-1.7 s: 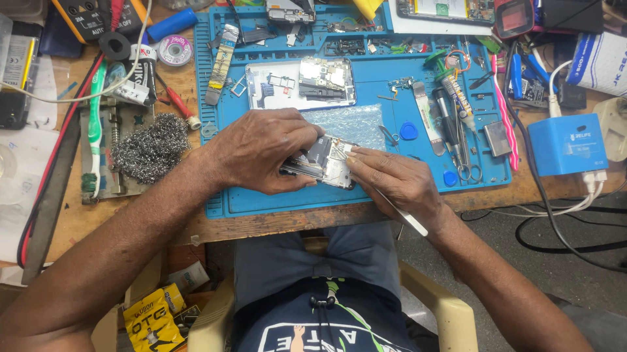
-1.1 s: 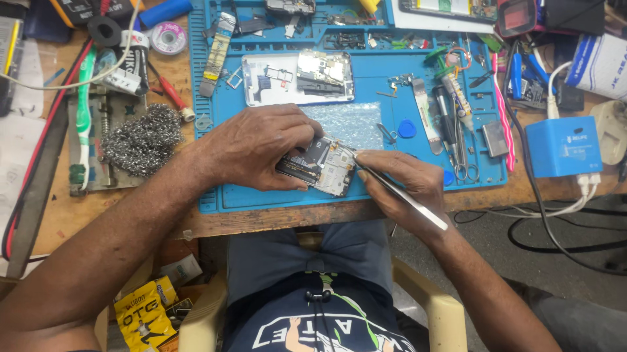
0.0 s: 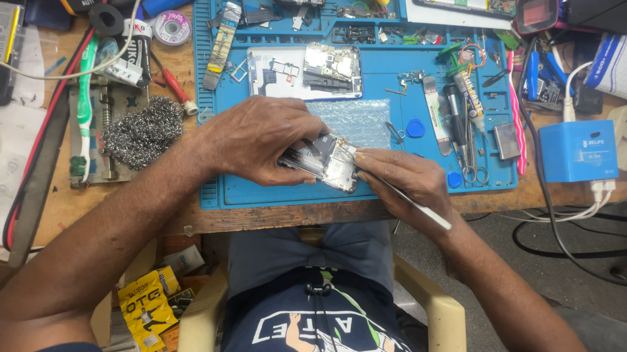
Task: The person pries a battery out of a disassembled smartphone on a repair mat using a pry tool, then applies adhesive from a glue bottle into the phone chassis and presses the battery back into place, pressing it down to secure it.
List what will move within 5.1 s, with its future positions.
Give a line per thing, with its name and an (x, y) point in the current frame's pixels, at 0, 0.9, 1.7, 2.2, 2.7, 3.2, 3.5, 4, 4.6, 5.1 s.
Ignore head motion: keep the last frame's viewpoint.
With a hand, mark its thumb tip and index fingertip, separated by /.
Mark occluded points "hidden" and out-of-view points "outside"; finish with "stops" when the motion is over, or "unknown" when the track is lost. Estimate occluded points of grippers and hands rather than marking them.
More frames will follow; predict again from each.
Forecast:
silver metal tweezers: (409, 199) hidden (414, 122) stops
right hand: (362, 176)/(357, 159) (446, 140)/(461, 159) (373, 154)/(367, 143) (366, 164)/(356, 150) (372, 162)/(356, 149) (374, 162)/(355, 148) (375, 162)/(355, 146) (368, 158)/(356, 147) (364, 147)/(362, 144) (361, 147)/(362, 145)

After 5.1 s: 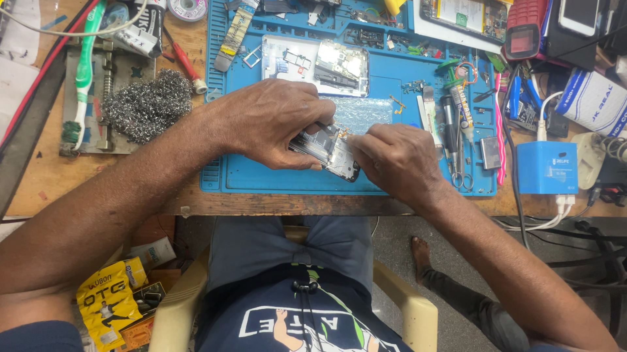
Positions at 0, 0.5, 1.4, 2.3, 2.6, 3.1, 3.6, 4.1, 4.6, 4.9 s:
open smartphone chassis with black battery: (324, 150) (327, 149) (321, 150) (327, 135) (327, 133) (328, 141) (326, 144) stops
small silvery white strip: (345, 135) (352, 116) (350, 107) (380, 143) (380, 143) (371, 154) (405, 155) stops
left hand: (315, 170)/(313, 128) (313, 168)/(312, 126) (305, 157)/(307, 110) (307, 166)/(316, 109) (307, 167)/(316, 105) (303, 173)/(311, 108) (303, 169)/(318, 121) (286, 159)/(287, 128) (284, 172)/(287, 134) (294, 167)/(294, 130)
right hand: (355, 147)/(357, 145) (354, 127)/(364, 134) (351, 113)/(351, 108) (426, 158)/(428, 144) (408, 164)/(414, 149) (379, 164)/(386, 155) (398, 174)/(408, 159) (407, 184)/(419, 171) (445, 171)/(459, 158) (386, 174)/(393, 157)

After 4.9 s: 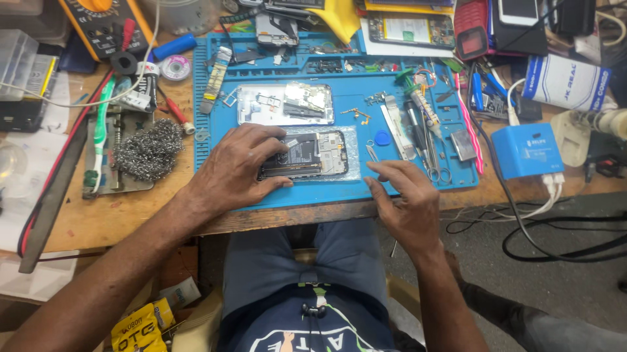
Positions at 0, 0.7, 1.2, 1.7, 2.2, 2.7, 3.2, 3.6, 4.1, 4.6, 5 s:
flux paste syringe with green plunger: (423, 108) (423, 108) (423, 108) (460, 69) (474, 88) (432, 105) stops
black and white glue tube: (140, 88) (140, 88) (140, 88) (140, 88) (140, 88) (140, 88) (140, 88) (154, 87) (111, 88) (345, 230) (348, 228)
left hand: (286, 186)/(281, 152) (293, 83)/(282, 61) (239, 61)/(230, 55) (258, 76)/(248, 66) (290, 105)/(284, 86) (234, 18)/(223, 5) (114, 60)/(105, 51) (144, 123)/(131, 106) (106, 98)/(93, 90) (306, 249)/(316, 216) (332, 249)/(336, 220)
right hand: (373, 179)/(375, 162) (435, 155)/(434, 140) (444, 105)/(441, 92) (447, 104)/(475, 59) (466, 100)/(543, 46) (451, 104)/(467, 47) (431, 157)/(442, 144) (424, 153)/(432, 146) (419, 162)/(428, 151) (352, 219)/(355, 187) (368, 229)/(371, 192)

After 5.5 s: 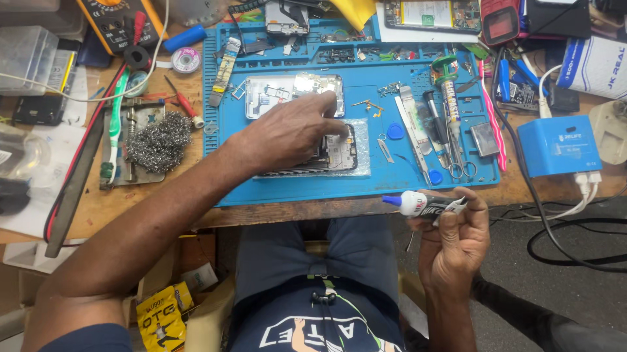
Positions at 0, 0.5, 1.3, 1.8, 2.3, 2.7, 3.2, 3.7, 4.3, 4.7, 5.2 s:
black and white glue tube: (431, 206) (425, 175) (375, 130) (362, 118) (397, 108) (392, 131) (431, 144) (465, 151) (449, 152) (446, 151) (433, 140)
small blue glue cap: (392, 200) (383, 161) (334, 126) (321, 115) (312, 111) (310, 125) (307, 142) (305, 159) (306, 186) stops
thin gold flex cable: (361, 103) (361, 103) (361, 103) (361, 103) (361, 103) (361, 103) (361, 103) (361, 103) (356, 99) (353, 98) (346, 102)
left hand: (320, 129)/(340, 134) (318, 134)/(334, 136) (334, 137)/(326, 130) (326, 122)/(320, 119) (317, 110)/(308, 120) (318, 138)/(305, 137) (310, 154)/(309, 148) (322, 151)/(323, 136) (356, 119)/(349, 119) (348, 97)/(348, 103) (347, 91)/(347, 92)
right hand: (448, 212)/(459, 187) (439, 182)/(445, 165) (387, 127)/(391, 113) (368, 126)/(378, 104) (396, 118)/(416, 102) (388, 136)/(393, 122) (424, 140)/(436, 136) (459, 147)/(474, 145) (444, 153)/(466, 145) (440, 150)/(456, 146) (432, 141)/(448, 135)

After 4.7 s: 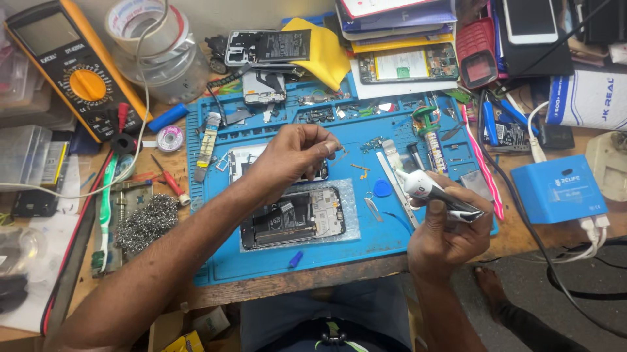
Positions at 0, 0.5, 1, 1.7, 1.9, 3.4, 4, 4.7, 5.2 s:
black and white glue tube: (441, 197) (426, 187) (378, 185) (365, 186) (364, 187) (366, 186) (366, 186) (368, 187) (371, 184)
left hand: (335, 147)/(337, 150) (335, 139)/(336, 138) (316, 227)/(324, 189) (319, 229)/(310, 197) stops
right hand: (434, 198)/(450, 192) (424, 188)/(441, 181) (368, 187)/(375, 174) (358, 188)/(362, 171) (358, 190)/(362, 175) (359, 189)/(362, 176) (358, 189)/(363, 176) (361, 190)/(365, 177) (365, 185)/(370, 171)

